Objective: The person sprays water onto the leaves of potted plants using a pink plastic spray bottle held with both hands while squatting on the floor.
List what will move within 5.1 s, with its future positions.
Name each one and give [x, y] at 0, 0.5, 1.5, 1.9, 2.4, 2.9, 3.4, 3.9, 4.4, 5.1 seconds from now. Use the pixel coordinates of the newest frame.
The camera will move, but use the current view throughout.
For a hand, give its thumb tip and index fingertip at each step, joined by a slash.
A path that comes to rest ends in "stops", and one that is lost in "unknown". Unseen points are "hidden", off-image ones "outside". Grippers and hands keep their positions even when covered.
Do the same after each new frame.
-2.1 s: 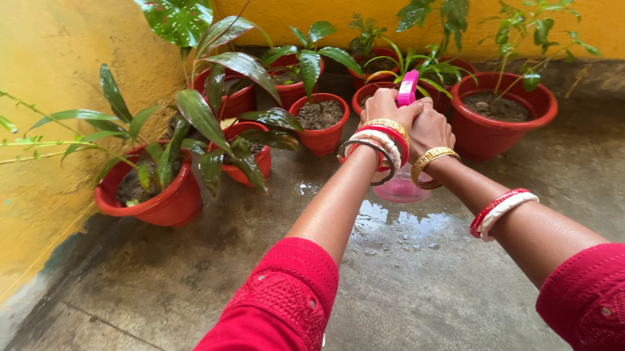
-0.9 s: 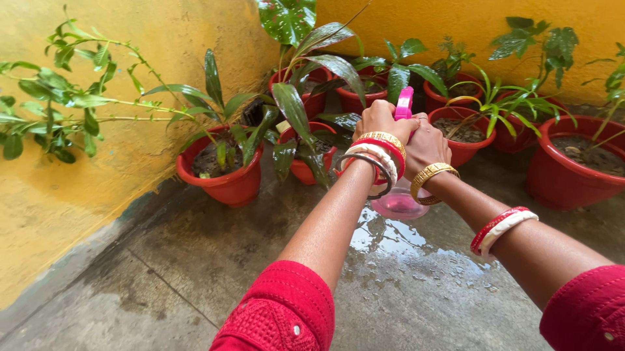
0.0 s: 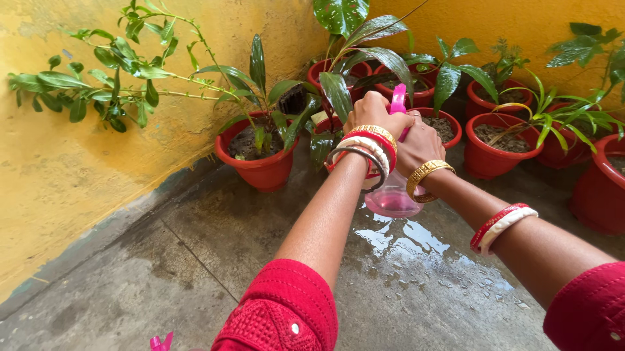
pink plastic spray bottle: [395, 168] [372, 168] [336, 175] [326, 176] [337, 177] [380, 179] [427, 181] [487, 191] [524, 207] [562, 226]
left hand: [414, 118]/[392, 116] [386, 118]/[367, 118] [343, 126]/[320, 121] [336, 126]/[311, 123] [349, 126]/[324, 118] [393, 133]/[373, 133] [446, 134]/[426, 129] [515, 146]/[490, 137] [559, 167]/[532, 156] [606, 186]/[573, 170]
right hand: [374, 133]/[402, 122] [352, 133]/[377, 121] [323, 142]/[337, 130] [316, 145]/[326, 135] [326, 148]/[339, 131] [365, 148]/[388, 131] [413, 151]/[438, 134] [480, 159]/[506, 145] [519, 173]/[549, 163] [562, 190]/[596, 184]

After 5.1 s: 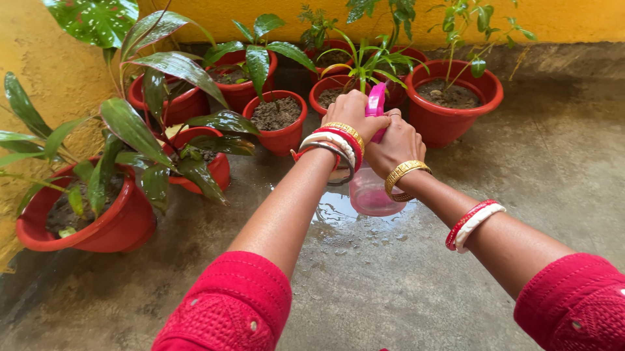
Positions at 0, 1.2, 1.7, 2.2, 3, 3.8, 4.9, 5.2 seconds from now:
pink plastic spray bottle: [375, 168] [412, 171] [407, 172] [393, 175] [378, 163] [386, 162] [336, 149] [324, 154]
left hand: [388, 121]/[365, 114] [434, 130]/[415, 120] [429, 130]/[407, 117] [414, 132]/[391, 123] [385, 135]/[362, 122] [389, 157]/[367, 166] [358, 185]/[304, 164] [347, 190]/[293, 172]
right hand: [360, 137]/[384, 121] [405, 134]/[429, 127] [397, 134]/[423, 125] [382, 138]/[405, 128] [362, 134]/[383, 131] [376, 132]/[385, 141] [317, 128]/[325, 131] [294, 129]/[310, 135]

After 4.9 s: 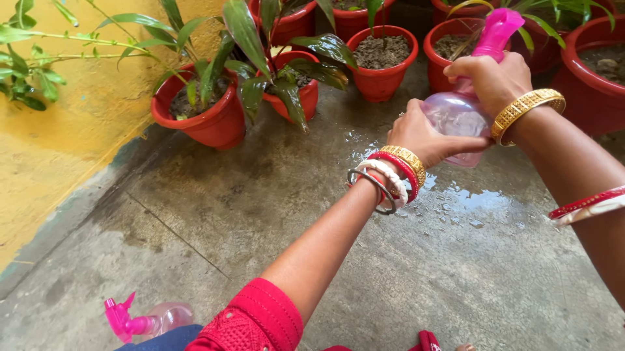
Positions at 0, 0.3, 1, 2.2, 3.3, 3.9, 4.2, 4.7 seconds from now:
pink plastic spray bottle: [468, 99] [450, 102] [420, 106] [400, 106] [414, 119] [418, 135] [444, 134] [430, 116]
left hand: [483, 148]/[420, 111] [466, 150]/[404, 116] [444, 149]/[381, 119] [421, 145]/[361, 121] [417, 67]/[427, 77] [416, 92]/[413, 101] [443, 88]/[439, 100] [426, 65]/[425, 79]
right hand: [453, 69]/[460, 76] [426, 64]/[441, 77] [406, 85]/[413, 88] [372, 81]/[382, 75] [396, 89]/[385, 87] [388, 105]/[396, 96] [415, 98]/[433, 90] [404, 80]/[423, 75]

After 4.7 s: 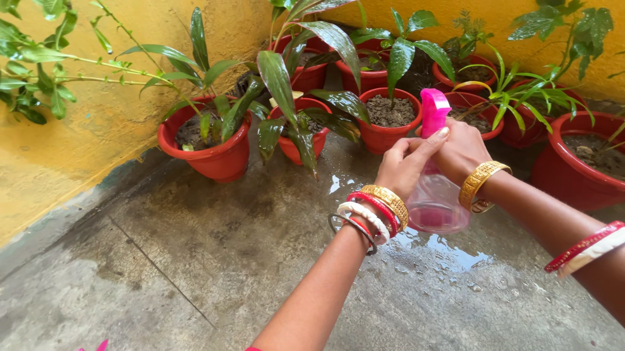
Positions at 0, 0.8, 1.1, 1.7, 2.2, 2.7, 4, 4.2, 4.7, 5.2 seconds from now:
pink plastic spray bottle: [436, 178] [371, 174] [359, 178] [338, 179] [343, 182] [374, 193] [474, 214] [496, 208] [523, 210] [541, 223]
left hand: [439, 135]/[433, 144] [385, 110]/[374, 115] [362, 113]/[357, 118] [333, 113]/[329, 117] [348, 120]/[338, 120] [392, 129]/[379, 133] [532, 172]/[496, 147] [509, 175]/[468, 157] [536, 258]/[485, 187] [559, 268]/[508, 213]
right hand: [413, 142]/[429, 139] [364, 135]/[354, 122] [348, 140]/[349, 136] [323, 147]/[320, 143] [326, 153]/[326, 143] [360, 161]/[366, 147] [474, 174]/[481, 158] [511, 168]/[526, 159] [516, 170]/[553, 164] [529, 193]/[565, 187]

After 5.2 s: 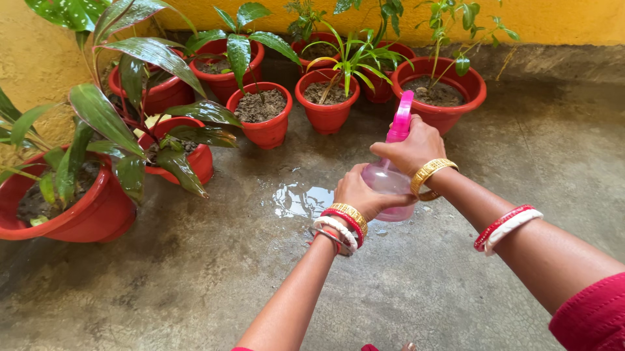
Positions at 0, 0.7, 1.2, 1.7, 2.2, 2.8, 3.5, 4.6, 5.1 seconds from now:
pink plastic spray bottle: [393, 170] [422, 169] [421, 174] [416, 178] [413, 177] [395, 174] [371, 170] [330, 171] [314, 173]
left hand: [411, 203]/[370, 171] [437, 203]/[402, 171] [439, 210]/[399, 175] [435, 211]/[393, 177] [431, 211]/[386, 177] [416, 207]/[368, 174] [393, 201]/[344, 173] [356, 198]/[312, 179] [340, 198]/[300, 183]
right hand: [376, 149]/[400, 133] [413, 142]/[430, 127] [410, 150]/[426, 132] [405, 151]/[421, 136] [399, 151]/[415, 140] [373, 149]/[397, 136] [343, 147]/[376, 136] [296, 156]/[329, 140] [279, 160]/[312, 143]

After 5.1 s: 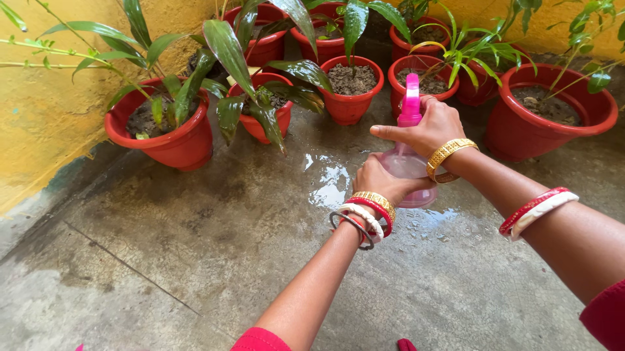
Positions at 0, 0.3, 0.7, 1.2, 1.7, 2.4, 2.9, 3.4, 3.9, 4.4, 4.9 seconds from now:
pink plastic spray bottle: [409, 155] [395, 150] [378, 147] [355, 144] [336, 138] [301, 132] [282, 134] [280, 140] [302, 145] [328, 147] [371, 153]
left hand: [434, 186]/[387, 162] [421, 181]/[372, 157] [405, 177]/[355, 153] [384, 170]/[337, 150] [365, 165]/[316, 146] [335, 158]/[289, 149] [320, 157]/[267, 149] [318, 158]/[269, 156] [341, 164]/[286, 161] [365, 170]/[308, 161] [406, 182]/[348, 160]
right hand: [378, 132]/[413, 125] [366, 128]/[400, 118] [345, 125]/[379, 113] [319, 122]/[352, 108] [298, 120]/[334, 101] [260, 120]/[292, 90] [240, 125]/[269, 90] [237, 130]/[264, 97] [270, 121]/[277, 107] [299, 123]/[310, 103] [346, 123]/[361, 108]

